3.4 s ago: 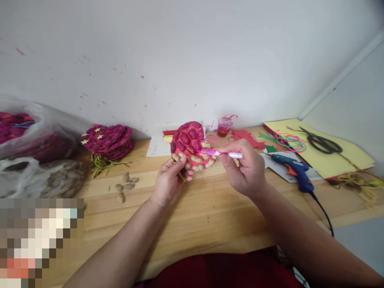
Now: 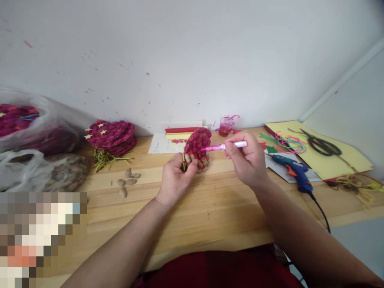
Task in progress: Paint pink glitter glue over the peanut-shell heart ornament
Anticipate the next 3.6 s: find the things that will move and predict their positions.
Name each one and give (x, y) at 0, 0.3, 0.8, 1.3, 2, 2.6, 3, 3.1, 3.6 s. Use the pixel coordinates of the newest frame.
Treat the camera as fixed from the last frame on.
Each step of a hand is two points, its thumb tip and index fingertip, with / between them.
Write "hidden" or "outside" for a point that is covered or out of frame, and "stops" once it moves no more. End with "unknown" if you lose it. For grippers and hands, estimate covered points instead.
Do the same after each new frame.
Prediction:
pink and white glitter glue brush pen: (224, 146) (224, 147) (222, 148) (221, 154) (227, 144) (221, 149) (223, 146) stops
right hand: (226, 145)/(226, 148) (226, 143)/(226, 148) (225, 147)/(225, 148) (220, 154)/(219, 156) (230, 141)/(230, 146) (224, 147)/(224, 148) (227, 143)/(228, 148) stops

